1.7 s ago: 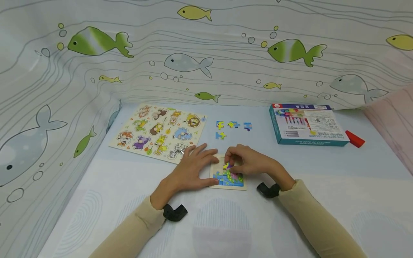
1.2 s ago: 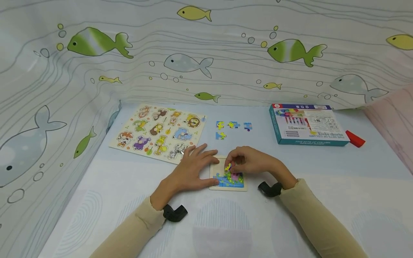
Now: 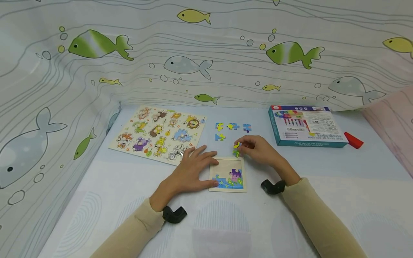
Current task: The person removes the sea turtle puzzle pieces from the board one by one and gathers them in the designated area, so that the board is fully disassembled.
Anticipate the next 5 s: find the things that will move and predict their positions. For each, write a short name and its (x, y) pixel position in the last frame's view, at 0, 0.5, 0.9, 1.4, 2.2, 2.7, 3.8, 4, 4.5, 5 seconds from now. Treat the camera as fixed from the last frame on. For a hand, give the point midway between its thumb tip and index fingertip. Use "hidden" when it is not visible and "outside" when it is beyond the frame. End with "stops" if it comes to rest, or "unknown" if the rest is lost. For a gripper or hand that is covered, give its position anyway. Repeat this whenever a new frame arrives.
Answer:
green, yellow and purple jigsaw piece: (237, 150) (237, 146) (237, 148) (237, 148) (235, 146) (234, 139) stops
right hand: (233, 148) (234, 147) (234, 150) (235, 150) (233, 146) (232, 140) (234, 141) (234, 149) (231, 166) (231, 177)

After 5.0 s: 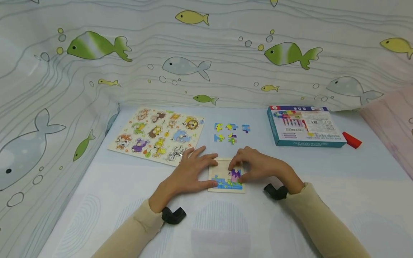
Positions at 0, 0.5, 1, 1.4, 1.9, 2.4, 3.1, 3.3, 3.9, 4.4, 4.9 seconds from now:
purple jigsaw piece: (236, 173) (236, 173) (235, 173) (235, 171) (241, 153) (247, 148) (248, 146) (248, 145) (247, 139) stops
right hand: (231, 177) (232, 177) (230, 178) (231, 174) (237, 156) (245, 150) (246, 148) (245, 146) (244, 142) stops

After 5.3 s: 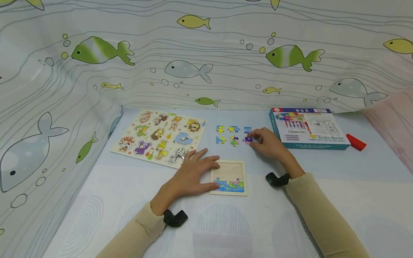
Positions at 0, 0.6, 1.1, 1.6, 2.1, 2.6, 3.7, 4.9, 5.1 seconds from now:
right hand: (246, 141) (246, 141) (239, 140) (232, 142) (227, 152) (217, 183) (216, 187) stops

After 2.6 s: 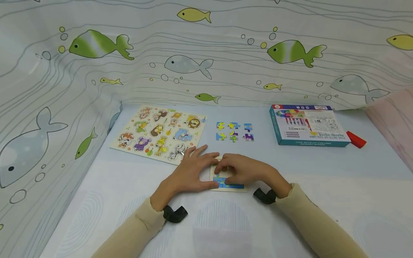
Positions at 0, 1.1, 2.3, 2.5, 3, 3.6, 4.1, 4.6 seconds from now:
blue corner jigsaw piece: (219, 181) (219, 181) (219, 181) (219, 183) (219, 182) (219, 182) (220, 177) (226, 156)
right hand: (217, 180) (216, 183) (218, 183) (218, 184) (217, 183) (216, 181) (217, 174) (225, 153)

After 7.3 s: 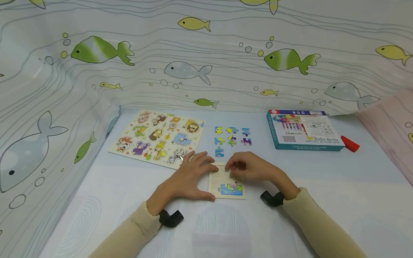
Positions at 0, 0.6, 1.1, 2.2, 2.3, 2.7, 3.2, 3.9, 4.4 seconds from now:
blue and green jigsaw piece: (226, 189) (226, 189) (226, 188) (228, 188) (228, 188) (227, 188) (225, 186) (235, 160) (241, 156)
right hand: (225, 173) (224, 185) (222, 187) (225, 189) (225, 189) (220, 194) (219, 190) (229, 163) (234, 159)

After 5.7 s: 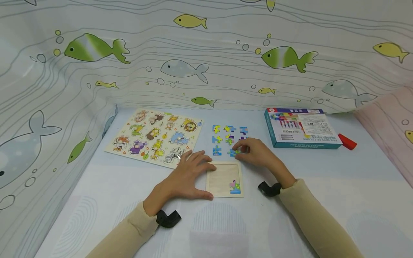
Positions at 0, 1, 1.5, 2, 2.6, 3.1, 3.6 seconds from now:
right hand: (231, 154) (228, 153) (228, 152) (227, 177) (229, 193) stops

